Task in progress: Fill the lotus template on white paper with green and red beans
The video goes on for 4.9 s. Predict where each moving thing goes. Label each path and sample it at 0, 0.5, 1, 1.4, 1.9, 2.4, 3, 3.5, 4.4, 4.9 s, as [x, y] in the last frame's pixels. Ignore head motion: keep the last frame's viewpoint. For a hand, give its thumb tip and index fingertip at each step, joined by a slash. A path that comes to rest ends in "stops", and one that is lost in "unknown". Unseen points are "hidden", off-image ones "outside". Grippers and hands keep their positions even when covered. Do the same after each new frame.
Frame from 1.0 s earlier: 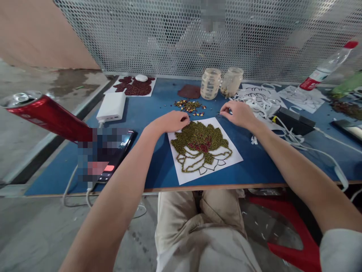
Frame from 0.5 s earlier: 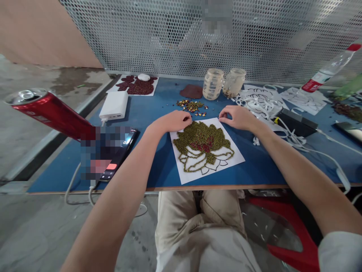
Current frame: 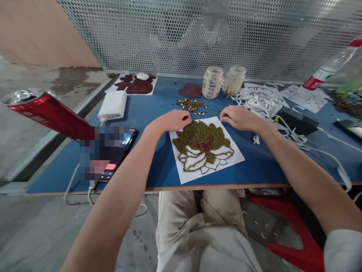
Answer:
right hand: [220, 120]/[221, 123] [210, 162]/[215, 162] [211, 162]/[216, 155] [209, 163]/[214, 154] [209, 160]/[215, 148] [211, 147]/[223, 137] [209, 160]/[219, 145] [210, 161]/[218, 146] [226, 110]/[223, 111] [221, 113]/[220, 114]

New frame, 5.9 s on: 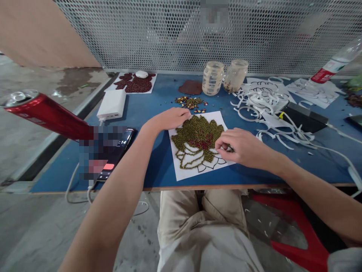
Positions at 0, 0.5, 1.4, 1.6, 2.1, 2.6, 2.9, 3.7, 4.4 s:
right hand: [218, 150]/[221, 153] [218, 155]/[221, 158] [226, 121]/[225, 122] [226, 106]/[225, 108] [222, 109]/[221, 109] [223, 107]/[222, 108] [209, 100]/[207, 101] [198, 96]/[198, 97] [218, 155]/[220, 160]

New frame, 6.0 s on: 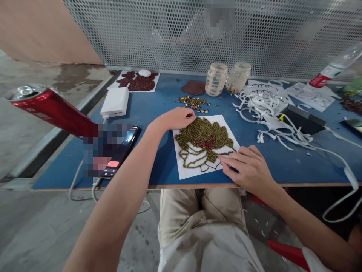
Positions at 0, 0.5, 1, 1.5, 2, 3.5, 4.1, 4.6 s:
left hand: [195, 120]/[193, 123] [195, 119]/[193, 123] [194, 119]/[194, 122] [193, 118]/[191, 124] [192, 115]/[184, 120] [191, 118]/[188, 124] stops
right hand: [223, 160]/[219, 160] [231, 133]/[227, 139] [205, 103]/[204, 103] [211, 100]/[210, 101] [231, 143]/[232, 147] [208, 103]/[208, 105] [202, 105]/[201, 108] [215, 104]/[214, 106]

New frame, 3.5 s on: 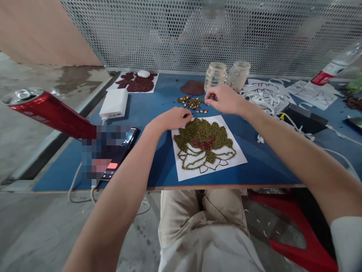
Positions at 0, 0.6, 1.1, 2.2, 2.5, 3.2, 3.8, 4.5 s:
right hand: [207, 104]/[207, 105] [201, 105]/[200, 108] [214, 104]/[213, 106] [222, 157]/[225, 162] [223, 157]/[228, 158] [213, 106]/[210, 106] [208, 103]/[209, 105] [225, 154]/[227, 159]

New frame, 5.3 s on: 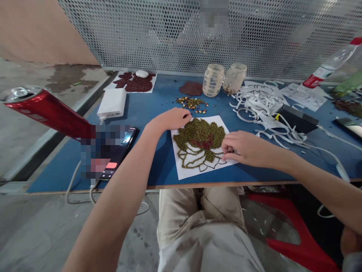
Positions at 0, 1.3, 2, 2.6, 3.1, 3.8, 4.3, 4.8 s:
right hand: [222, 157]/[227, 157] [205, 101]/[204, 104] [227, 157]/[228, 161] [225, 155]/[229, 157] [229, 134]/[230, 136] [206, 105]/[206, 106] [206, 102]/[207, 103] [203, 104]/[204, 104]

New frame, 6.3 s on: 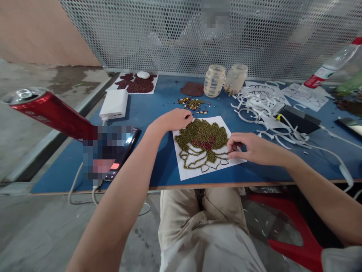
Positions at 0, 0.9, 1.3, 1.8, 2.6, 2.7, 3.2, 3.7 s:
left hand: [191, 120]/[185, 123] [194, 119]/[187, 125] [195, 119]/[192, 124] [196, 119]/[192, 125] [197, 121]/[193, 125] [197, 122]/[193, 127] [194, 105]/[195, 106] [197, 98]/[196, 99]
right hand: [227, 156]/[232, 154] [233, 110]/[245, 117] [220, 125]/[231, 125] [227, 114]/[237, 117] [226, 118]/[230, 123] [225, 119]/[229, 124] [223, 115]/[227, 120] [223, 116]/[224, 120]

